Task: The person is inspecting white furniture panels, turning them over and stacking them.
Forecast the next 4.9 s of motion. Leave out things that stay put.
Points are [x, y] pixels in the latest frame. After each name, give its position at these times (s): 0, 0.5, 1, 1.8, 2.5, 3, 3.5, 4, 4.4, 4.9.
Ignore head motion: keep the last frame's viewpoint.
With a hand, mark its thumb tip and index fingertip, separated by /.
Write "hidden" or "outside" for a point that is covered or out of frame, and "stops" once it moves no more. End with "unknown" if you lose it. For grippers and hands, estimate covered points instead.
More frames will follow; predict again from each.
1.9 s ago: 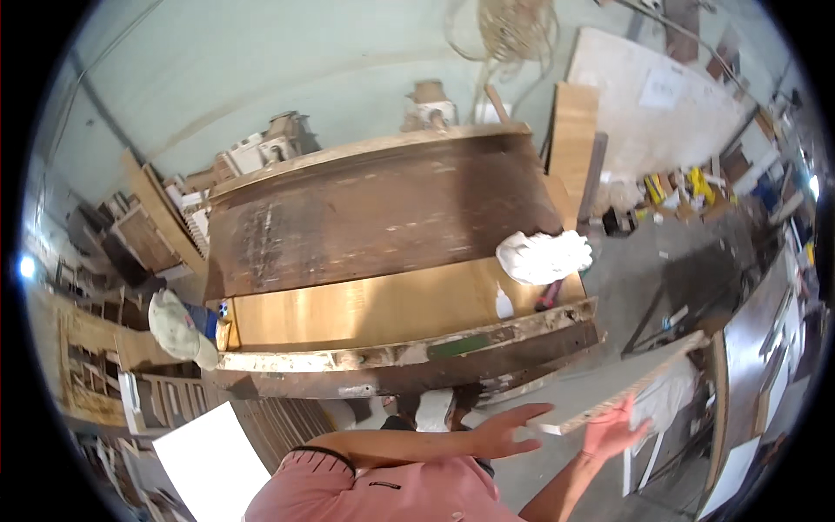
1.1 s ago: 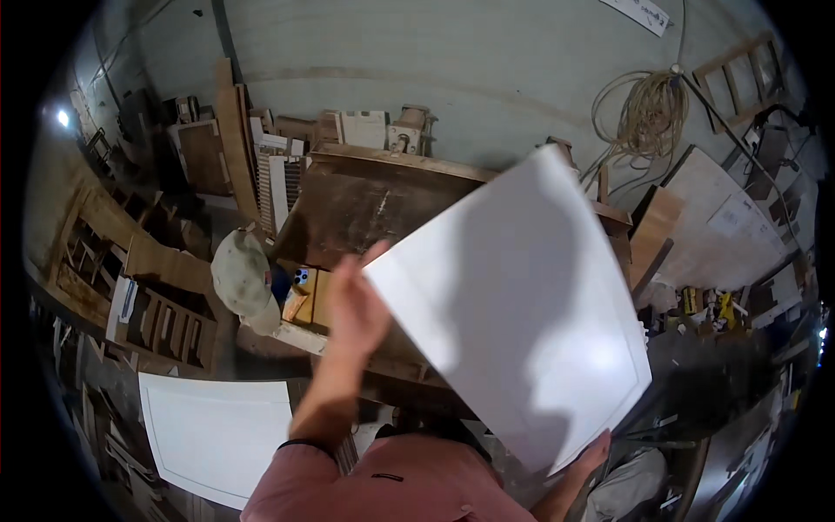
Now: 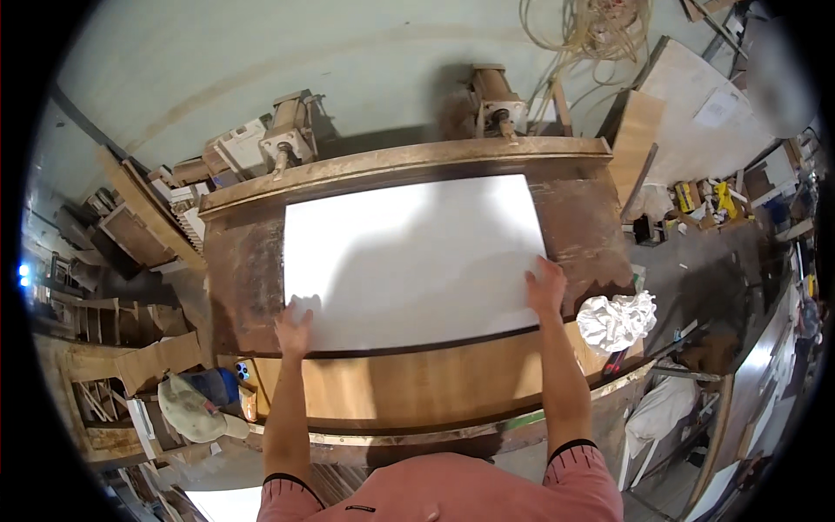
left hand: [313, 315]/[291, 300] [313, 283]/[296, 265] [303, 275]/[290, 263] stops
right hand: [529, 276]/[542, 257] [531, 254]/[545, 233] [528, 248]/[541, 232] stops

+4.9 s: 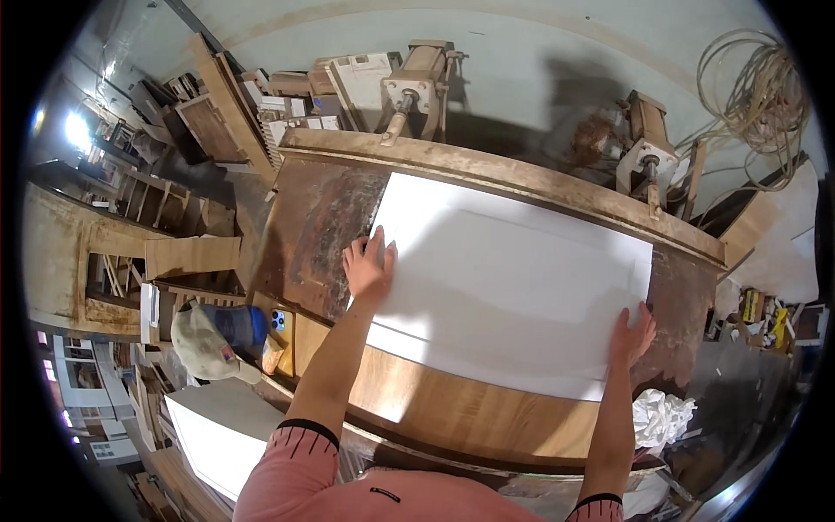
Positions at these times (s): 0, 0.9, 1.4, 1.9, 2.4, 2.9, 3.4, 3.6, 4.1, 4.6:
white cabinet door panel: [506, 286] [500, 285] [503, 279] [450, 428] [448, 433] [449, 423] [472, 412] [471, 398] [464, 408] [424, 421]
left hand: [391, 248]/[380, 228] [400, 218]/[391, 194] [376, 191]/[377, 186] [288, 357]/[306, 360] [333, 428]/[323, 399] [328, 436]/[325, 424] [305, 414]/[318, 415] [310, 416]/[325, 408] [378, 458]/[385, 455] [342, 503]/[355, 496]
right hand: [627, 311]/[644, 302] [630, 315]/[645, 304] [663, 307]/[657, 304] [681, 464]/[655, 443] [601, 473]/[601, 454] [596, 478]/[596, 465] [610, 470]/[610, 459] [624, 443]/[628, 431] [619, 378]/[628, 361] [636, 375]/[630, 353]

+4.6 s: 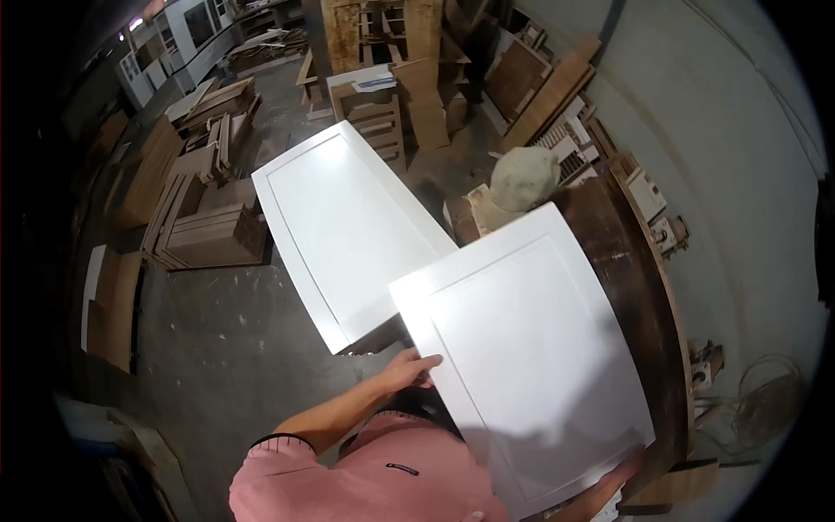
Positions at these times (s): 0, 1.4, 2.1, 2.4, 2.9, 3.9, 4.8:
white cabinet door panel: [535, 365] [352, 226] stops
white cabinet door panel: hidden hidden [470, 507] [470, 507] [457, 493] outside [545, 401]
left hand: [439, 355]/[438, 361] [313, 263]/[286, 255] [308, 260]/[284, 244] [420, 373]/[426, 349] [408, 429]/[410, 420] outside [538, 290]/[536, 292]
right hand: [641, 443]/[637, 438] [482, 347]/[483, 356] [429, 470]/[431, 472] [471, 468]/[465, 464] [485, 519]/[481, 507] outside [563, 518]/[563, 516]

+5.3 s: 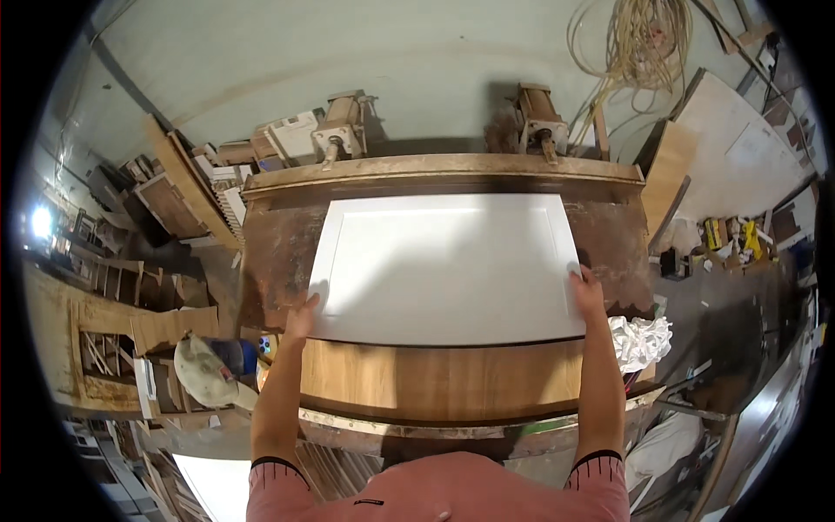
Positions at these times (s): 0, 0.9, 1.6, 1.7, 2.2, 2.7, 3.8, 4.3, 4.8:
white cabinet door panel: [446, 269] [449, 278] [448, 278] [448, 277] [447, 279] [454, 278] [448, 275] [429, 328] [442, 395]
left hand: [318, 296]/[315, 290] [341, 268]/[327, 254] [338, 265]/[327, 253] [338, 265]/[327, 253] [339, 266]/[328, 253] [343, 266]/[331, 254] [322, 250]/[317, 252] [254, 331]/[274, 335] [310, 407]/[314, 397]
right hand: [573, 274]/[576, 267] [556, 265]/[571, 251] [557, 264]/[569, 253] [557, 264]/[569, 253] [558, 264]/[572, 252] [561, 262]/[574, 252] [578, 254]/[579, 251] [657, 329]/[647, 318] [600, 377]/[595, 372]

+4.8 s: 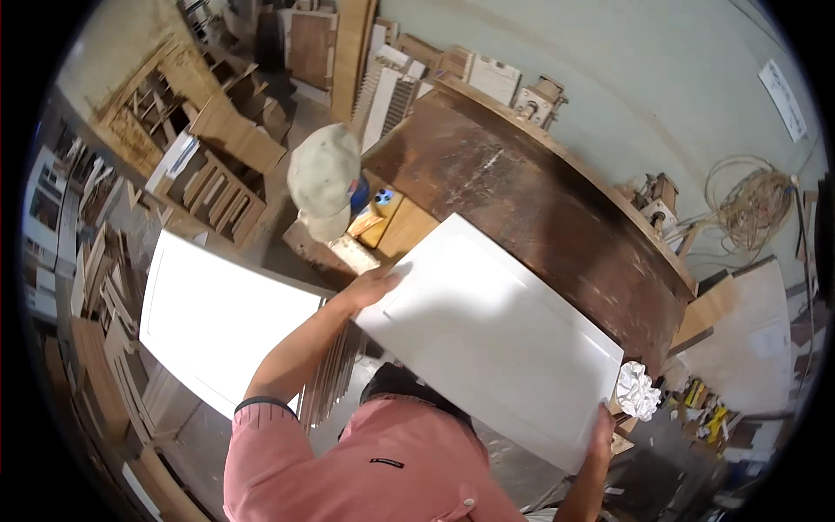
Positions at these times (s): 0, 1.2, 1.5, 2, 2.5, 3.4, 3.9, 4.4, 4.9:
white cabinet door panel: [493, 342] [315, 371] [258, 349] [223, 336] [216, 328] [225, 325] [222, 316] stops
left hand: [400, 274]/[397, 270] [239, 395]/[212, 385] [222, 399]/[208, 388] [190, 381]/[180, 370] [196, 380]/[183, 368] [201, 375]/[182, 366] [226, 389]/[208, 364] [390, 449]/[395, 440] [436, 446]/[437, 437]
right hand: [604, 403]/[597, 401] [450, 412]/[444, 401] [363, 402]/[364, 388] [315, 381]/[315, 366] [331, 362]/[349, 369] [319, 397]/[336, 386] [307, 402]/[320, 386] [492, 453]/[488, 449] [544, 456]/[540, 447]

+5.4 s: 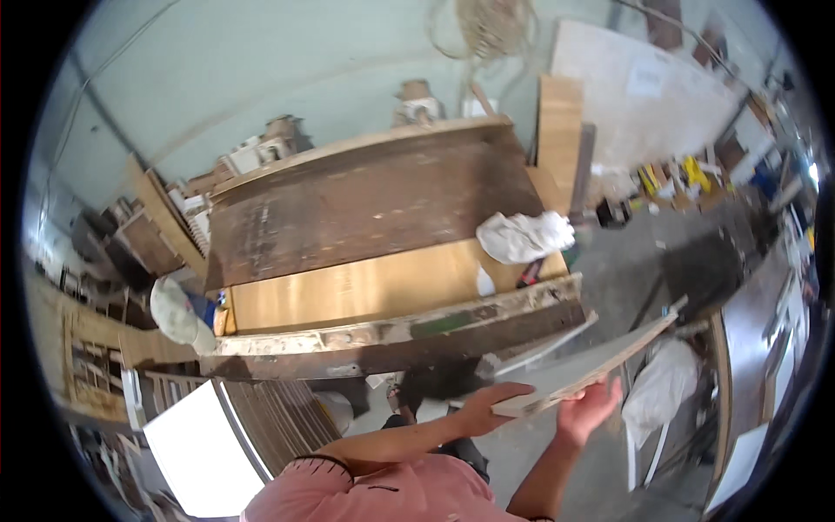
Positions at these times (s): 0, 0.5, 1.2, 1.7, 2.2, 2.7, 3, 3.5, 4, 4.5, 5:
white cabinet door panel: [587, 365] [523, 283] [353, 267] [352, 210] [353, 221] stops
left hand: [518, 416]/[527, 389] [341, 323]/[374, 319] [248, 303]/[257, 301] [272, 252]/[268, 254] [280, 270]/[269, 257] [278, 235]/[269, 227] stops
right hand: [614, 378]/[600, 369] [520, 407]/[509, 400] [503, 269]/[515, 286] [455, 215]/[467, 205] [456, 233]/[466, 218] [439, 199]/[449, 187] stops

